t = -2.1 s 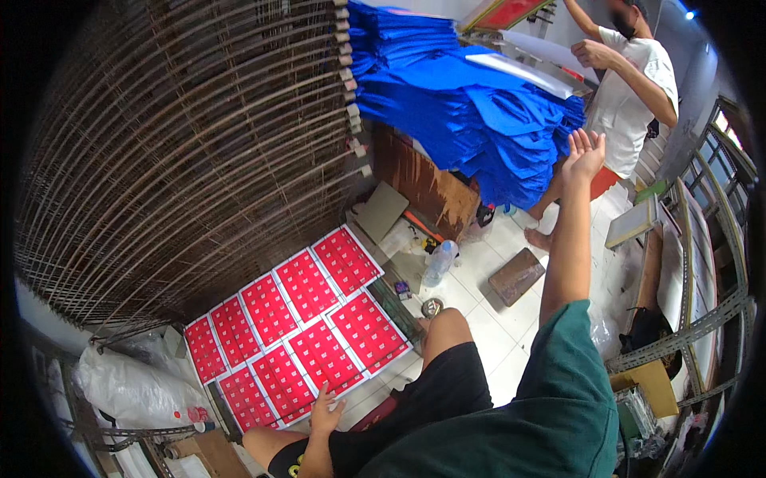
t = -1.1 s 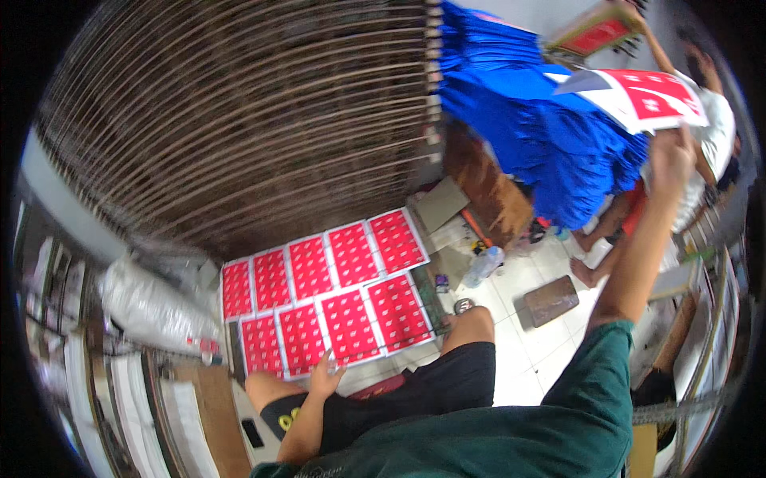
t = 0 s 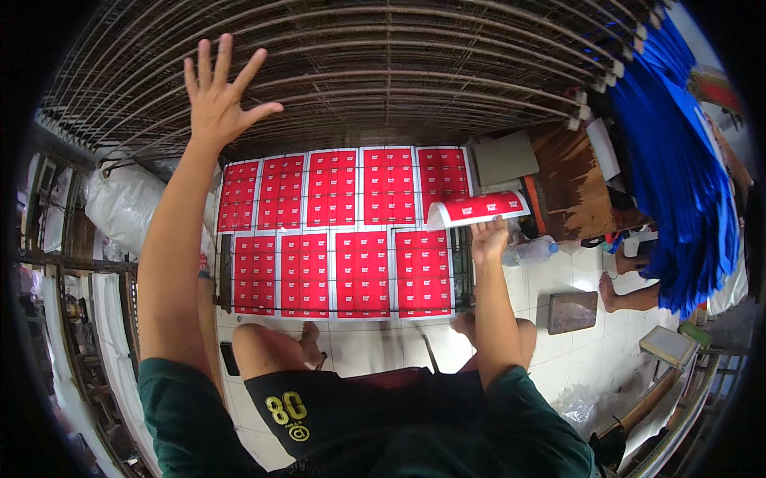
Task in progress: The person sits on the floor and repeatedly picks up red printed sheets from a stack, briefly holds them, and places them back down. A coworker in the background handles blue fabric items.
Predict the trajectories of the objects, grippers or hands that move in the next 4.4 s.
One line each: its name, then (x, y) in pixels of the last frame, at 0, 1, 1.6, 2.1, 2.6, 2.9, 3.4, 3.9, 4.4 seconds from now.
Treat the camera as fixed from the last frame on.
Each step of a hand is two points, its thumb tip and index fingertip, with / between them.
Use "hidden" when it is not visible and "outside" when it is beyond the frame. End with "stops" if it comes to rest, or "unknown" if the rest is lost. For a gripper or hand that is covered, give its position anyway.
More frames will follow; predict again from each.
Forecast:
red printed sheet with white border: (479, 209) (446, 183) (445, 185) stops
left hand: (282, 107)/(268, 47) (269, 104)/(249, 46) (267, 108)/(247, 45) unknown
right hand: (504, 215)/(496, 204) (462, 221)/(457, 221) (460, 226)/(457, 228) (458, 225)/(455, 227) (454, 240)/(451, 239) (437, 261)/(432, 263) (462, 311)/(466, 301) (453, 327)/(458, 314) (549, 311)/(554, 287)

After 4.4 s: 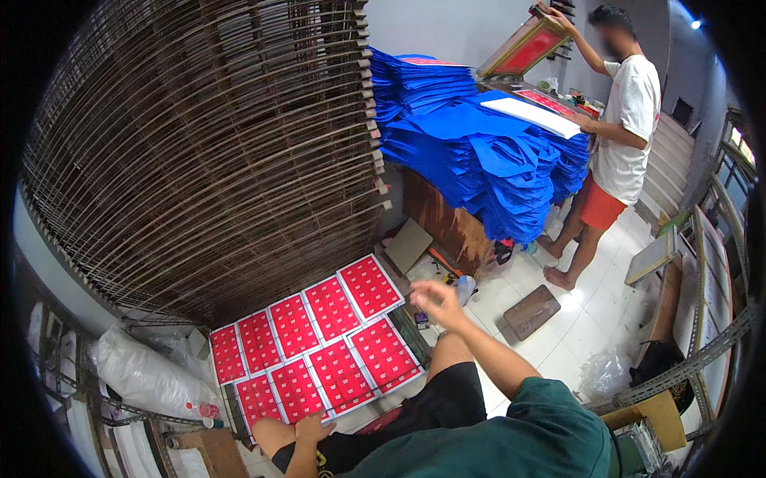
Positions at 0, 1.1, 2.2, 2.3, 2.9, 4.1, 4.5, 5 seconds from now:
red printed sheet with white border: (546, 102) (546, 102) (550, 99) (547, 97) (348, 311) (294, 330) (308, 311) (323, 302)
left hand: (336, 426)/(323, 411) (365, 424)/(354, 413) (369, 410)/(357, 398) (370, 405)/(357, 392) (375, 363)/(353, 336) (279, 340)/(277, 332) (304, 353)/(296, 347) (327, 340)/(320, 338)
right hand: (417, 299)/(414, 287) (575, 133)/(576, 138) (590, 109)/(584, 98) (591, 110)/(583, 96) (417, 330)/(402, 313) (437, 333)/(442, 331) (434, 338)/(439, 333) (435, 340)/(441, 335)

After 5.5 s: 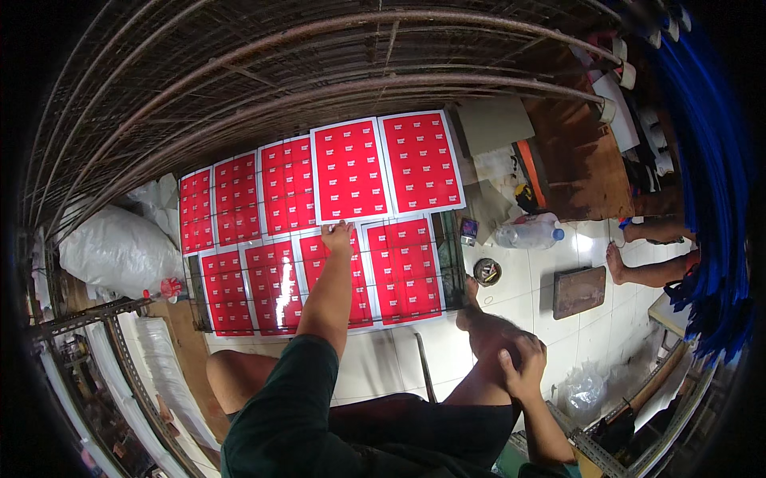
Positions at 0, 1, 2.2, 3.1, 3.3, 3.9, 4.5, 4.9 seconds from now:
left hand: (340, 222)/(331, 218) (342, 224)/(335, 220) (357, 377)/(351, 350) (358, 367)/(347, 344) (352, 371)/(339, 348) (339, 366)/(326, 347) (422, 407)/(414, 368) outside
right hand: (501, 352)/(509, 338) (499, 348)/(507, 333) (697, 398)/(714, 362) unknown

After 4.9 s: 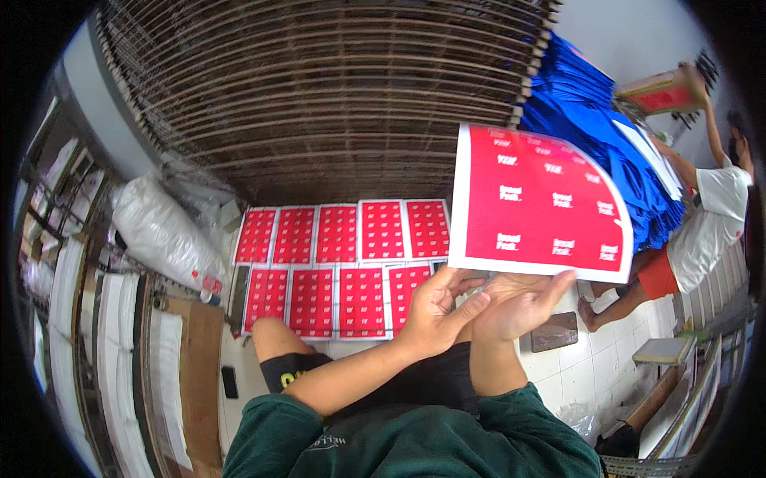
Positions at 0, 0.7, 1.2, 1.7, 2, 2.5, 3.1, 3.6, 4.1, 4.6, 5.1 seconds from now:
red printed sheet with white border: (541, 206) (352, 261) (290, 272) (318, 228) (327, 231) (331, 227) stops
left hand: (482, 298)/(479, 254) (347, 272)/(350, 266) (280, 268)/(279, 265) (306, 263)/(304, 258) (318, 267)/(317, 262) (323, 267)/(317, 261) (325, 270)/(319, 266) (325, 273)/(319, 272) (330, 297)/(321, 297) (343, 272)/(346, 278) (379, 356)/(372, 346)
right hand: (579, 275)/(569, 232) (402, 323)/(397, 304) (458, 323)/(463, 310) (475, 311)/(479, 307) (476, 308)/(478, 306) (477, 307)/(480, 306) (476, 306)/(480, 305) (476, 307)/(479, 306) (473, 311)/(477, 308) (474, 311)/(476, 307) (567, 237)/(569, 227)

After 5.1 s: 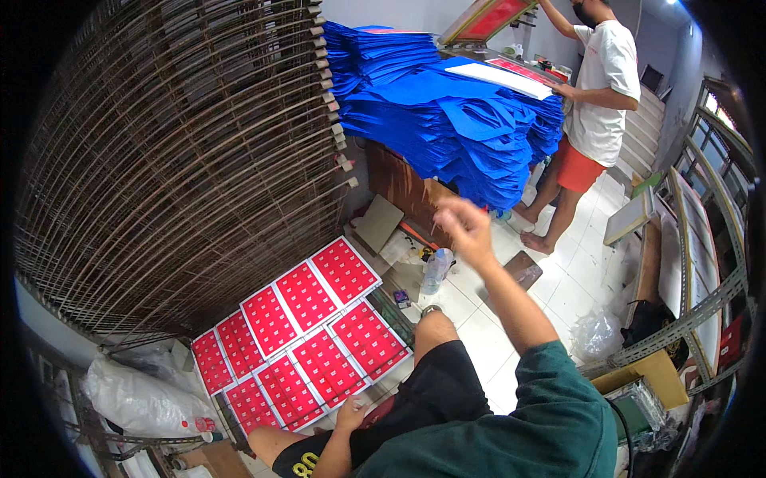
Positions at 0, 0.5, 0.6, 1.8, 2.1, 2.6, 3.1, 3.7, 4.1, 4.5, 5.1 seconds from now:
red printed sheet with white border: (522, 71) (522, 71) (522, 71) (522, 71) (522, 71) (525, 71) (515, 81) outside (179, 275) (180, 273) (203, 395)
left hand: (368, 406)/(358, 401) (371, 408)/(362, 404) (369, 408)/(362, 406) (369, 410)/(360, 406) (367, 411)/(357, 408) (367, 411)/(356, 406) (368, 409)/(355, 403) (360, 371)/(344, 358) (343, 361)/(289, 325) (274, 365)/(254, 352) (228, 439)/(221, 439)
right hand: (446, 216)/(443, 204) (543, 105)/(541, 106) (551, 103)/(546, 105) (555, 101)/(547, 106) (577, 104)/(558, 113) (548, 90)/(542, 90) (549, 107)/(551, 107) (553, 135)/(573, 128) (374, 313)/(425, 268) (300, 347)/(330, 303) (412, 319)/(414, 305)

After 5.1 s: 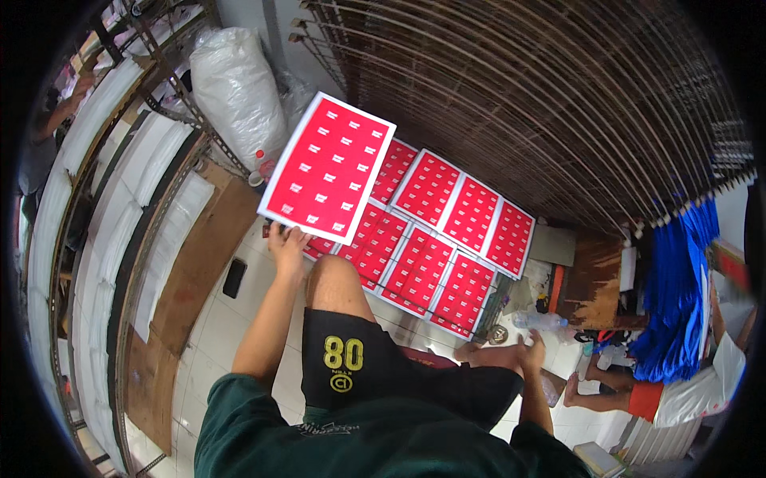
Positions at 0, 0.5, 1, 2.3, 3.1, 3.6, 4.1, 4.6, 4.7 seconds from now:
red printed sheet with white border: (328, 167) (371, 159) (373, 169) (379, 169) (386, 162) stops
left hand: (300, 225)/(292, 216) (350, 181)/(344, 172) (354, 192)/(349, 188) (358, 197)/(353, 194) (371, 190)/(359, 178) (403, 295)/(403, 256) (379, 283)/(378, 263) (428, 365)/(432, 344) (421, 351)/(422, 333)
right hand: (518, 338)/(528, 332) (527, 344)/(532, 348) (532, 346)/(536, 352) (533, 340)/(536, 347) (526, 340)/(530, 348) (521, 345)/(524, 351) (559, 356)/(561, 354) (687, 377)/(684, 372) (691, 377)/(688, 372)

